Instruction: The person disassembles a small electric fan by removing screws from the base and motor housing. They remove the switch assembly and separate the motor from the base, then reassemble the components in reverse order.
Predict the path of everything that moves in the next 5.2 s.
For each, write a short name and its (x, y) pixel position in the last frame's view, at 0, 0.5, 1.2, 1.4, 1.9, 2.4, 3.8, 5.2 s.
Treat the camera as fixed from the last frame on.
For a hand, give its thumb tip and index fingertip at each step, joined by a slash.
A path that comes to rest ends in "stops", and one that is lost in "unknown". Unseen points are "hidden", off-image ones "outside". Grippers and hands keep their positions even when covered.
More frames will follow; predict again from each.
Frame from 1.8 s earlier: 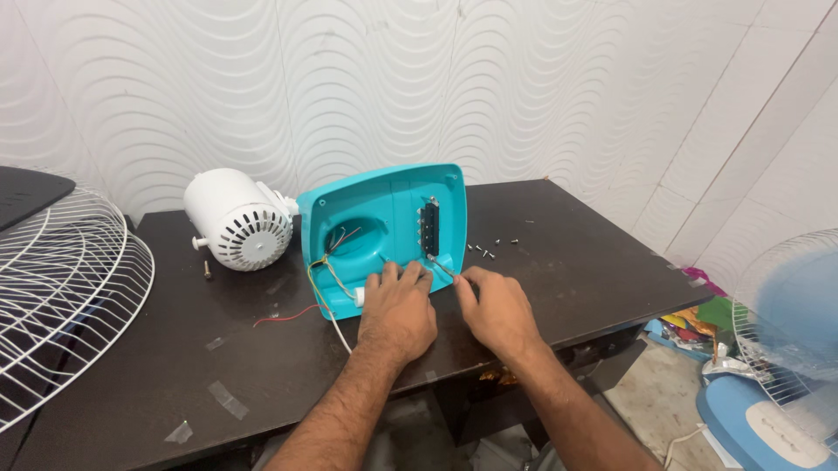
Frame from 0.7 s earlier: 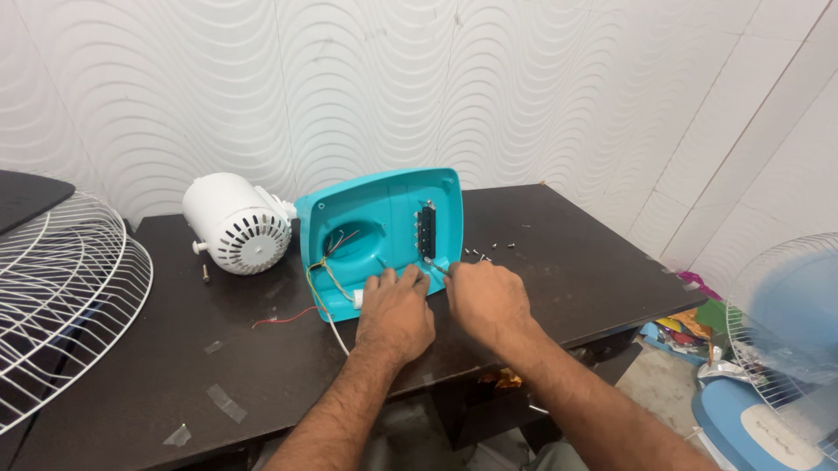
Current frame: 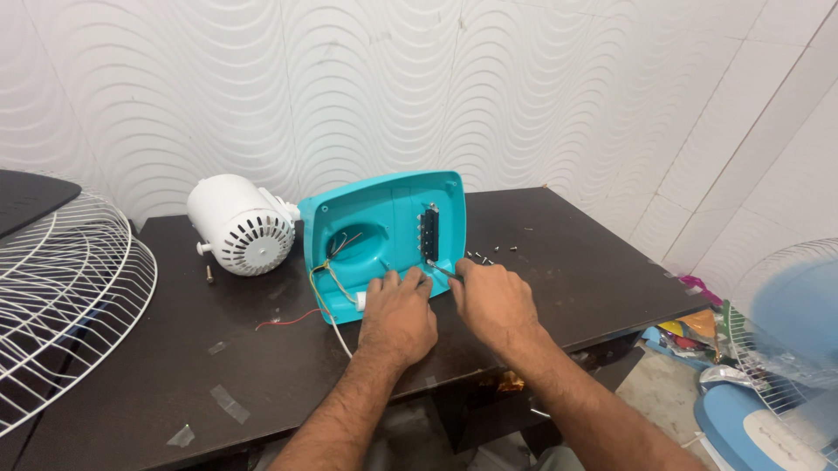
green-handled screwdriver: (452, 275) (450, 275) (449, 274) (448, 275) (447, 273) (448, 276) (450, 276) (441, 260)
right hand: (450, 282)/(464, 281) (449, 283)/(464, 283) (450, 277)/(470, 295) (448, 279)/(467, 287) (449, 278)/(468, 286) (448, 278)/(467, 285) (452, 280)/(468, 282) (433, 263)/(446, 267)

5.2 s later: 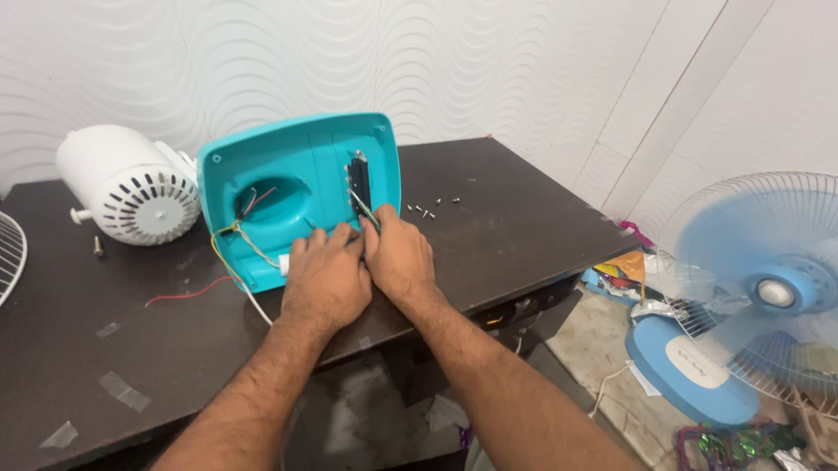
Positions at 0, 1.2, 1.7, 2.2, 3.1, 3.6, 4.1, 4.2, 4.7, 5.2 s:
green-handled screwdriver: (372, 217) (371, 224) (370, 227) (375, 228) (460, 195) (445, 191) (413, 207) stops
black switch assembly with white buttons: (359, 182) (359, 182) (359, 182) (359, 182) (359, 182) (359, 182) (359, 182) (352, 188) (353, 198) (354, 196)
left hand: (361, 269)/(362, 244) (359, 266)/(360, 243) (358, 269)/(360, 247) (359, 271)/(358, 250) (358, 273)/(355, 243) (361, 264)/(363, 244) (369, 222)/(354, 172) (368, 223)/(358, 179) (370, 225)/(360, 189) (366, 243)/(370, 196)
right hand: (363, 221)/(378, 225) (362, 227)/(374, 230) (362, 230)/(376, 232) (369, 231)/(379, 229) (452, 193)/(462, 203) (442, 197)/(431, 196) (415, 212)/(406, 214) (414, 211)/(404, 214) (413, 211)/(405, 212) (416, 210)/(411, 208)

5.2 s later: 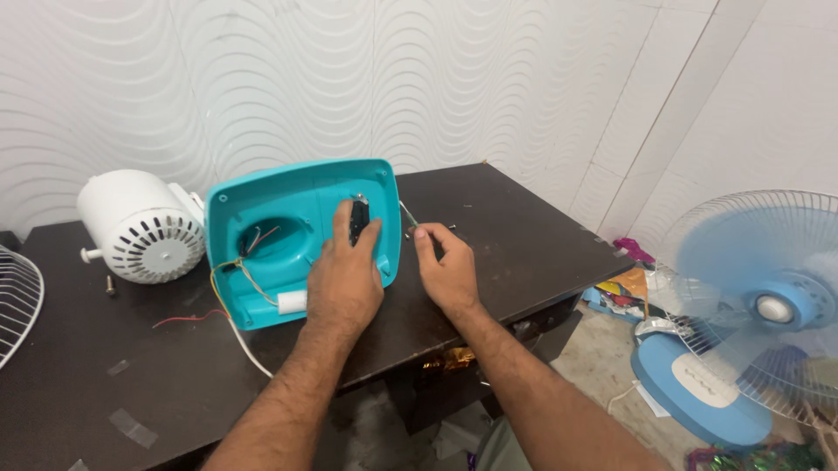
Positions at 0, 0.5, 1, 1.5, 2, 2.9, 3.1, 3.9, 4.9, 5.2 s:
green-handled screwdriver: (419, 228) (392, 217) (388, 217) (387, 213) (376, 210) (377, 204) (376, 203) (380, 200) stops
right hand: (419, 235)/(414, 233) (395, 219)/(394, 219) (391, 217)/(390, 221) (387, 210)/(391, 228) (370, 215)/(391, 220) (381, 204)/(405, 225) (377, 207)/(397, 208) (382, 195)/(410, 214) (380, 203)/(399, 198) (383, 196)/(409, 210)

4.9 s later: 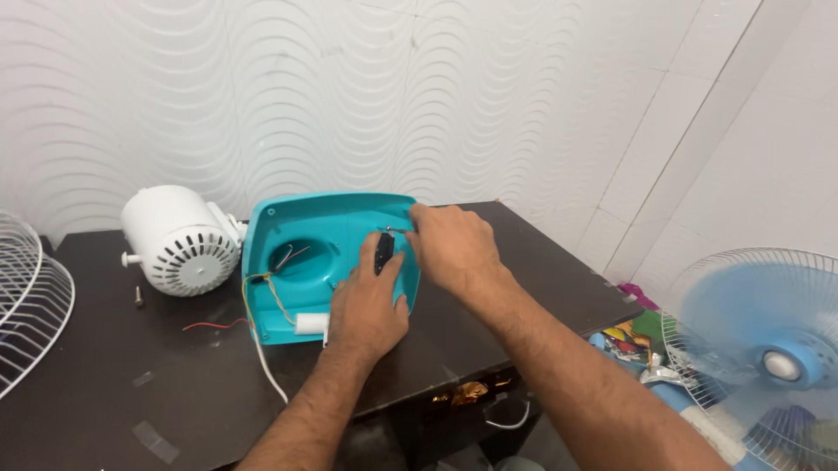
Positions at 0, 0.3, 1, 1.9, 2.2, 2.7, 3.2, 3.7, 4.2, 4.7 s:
green-handled screwdriver: (409, 233) (410, 233) (408, 233) (408, 219) (392, 226) (396, 228) (395, 229) (389, 231) (388, 233) (481, 228)
right hand: (409, 235)/(425, 232) (411, 230)/(434, 244) (410, 237)/(425, 239) (391, 233)/(413, 239) (387, 233)/(402, 237) (390, 232)/(403, 233) (388, 231)/(402, 235) (390, 236)/(399, 230) (390, 238)/(395, 228) (473, 225)/(477, 219)

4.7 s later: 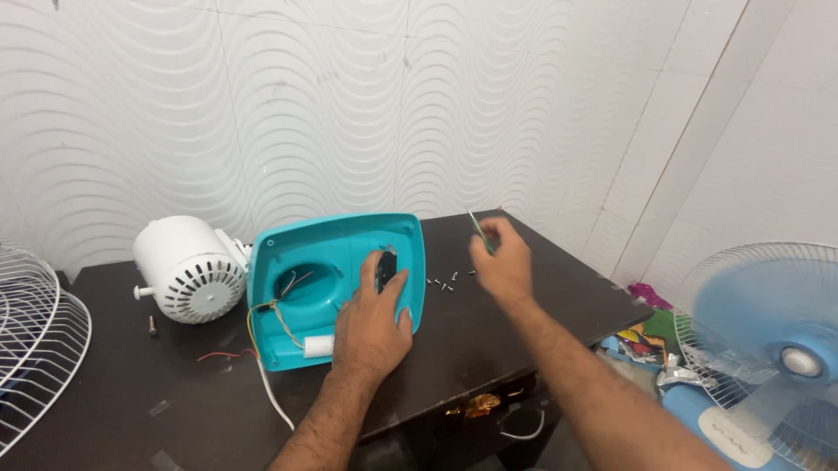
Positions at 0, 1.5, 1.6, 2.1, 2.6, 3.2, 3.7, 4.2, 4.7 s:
green-handled screwdriver: (483, 237) (412, 276) (403, 288) (419, 289) (408, 289) (497, 282) (498, 287) (477, 278) (489, 278)
black switch assembly with white buttons: (386, 271) (388, 268) (384, 277) (399, 278) (393, 291) (505, 281) (497, 276) (505, 280) (505, 280)
left hand: (407, 316)/(403, 271) (378, 318)/(367, 283) (378, 317)/(367, 291) (374, 317)/(363, 283) (374, 311)/(372, 287) (384, 322)/(382, 304) (385, 324)/(381, 308) (354, 303)/(347, 278) (268, 284)/(257, 292)
right hand: (475, 235)/(479, 228) (381, 276)/(401, 270) (372, 285)/(395, 284) (402, 282)/(399, 292) (408, 292)/(399, 312) (490, 288)/(510, 282) (494, 291)/(512, 279) (466, 274)/(472, 278) (478, 273)/(468, 286)

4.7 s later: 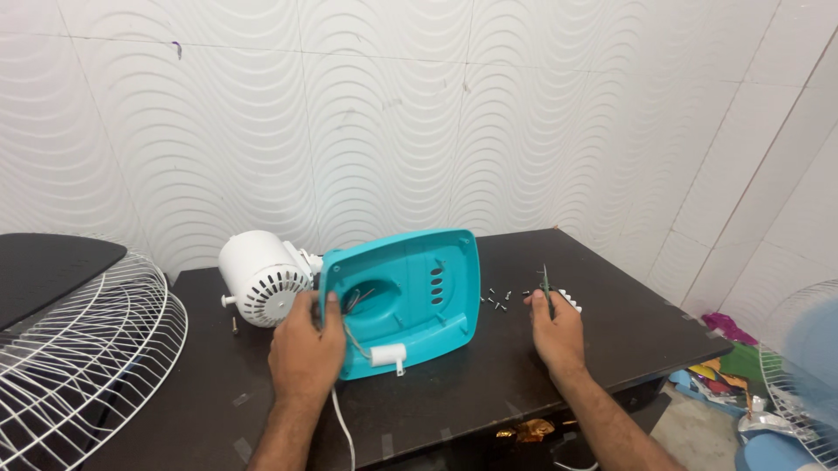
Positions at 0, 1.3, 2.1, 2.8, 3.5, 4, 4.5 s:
teal plastic fan base: (398, 300) (464, 233) (467, 243) (475, 248) stops
green-handled screwdriver: (549, 298) (545, 296) (545, 297) (554, 298) (461, 295) (435, 308) (435, 310)
white fan motor housing: (264, 277) (264, 277) (264, 277) (264, 277) (291, 276) (289, 277) (299, 293)
left hand: (337, 298)/(327, 304) (492, 237)/(452, 236) (511, 261)/(468, 249) (500, 280)/(464, 257) (320, 265)/(249, 255) (316, 273)/(249, 272) (324, 299)/(258, 300)
right hand: (537, 293)/(526, 306) (533, 297)/(520, 310) (532, 298)/(519, 311) (543, 299)/(531, 312) (445, 290)/(439, 298) (423, 312)/(416, 328) (421, 311)/(416, 328)

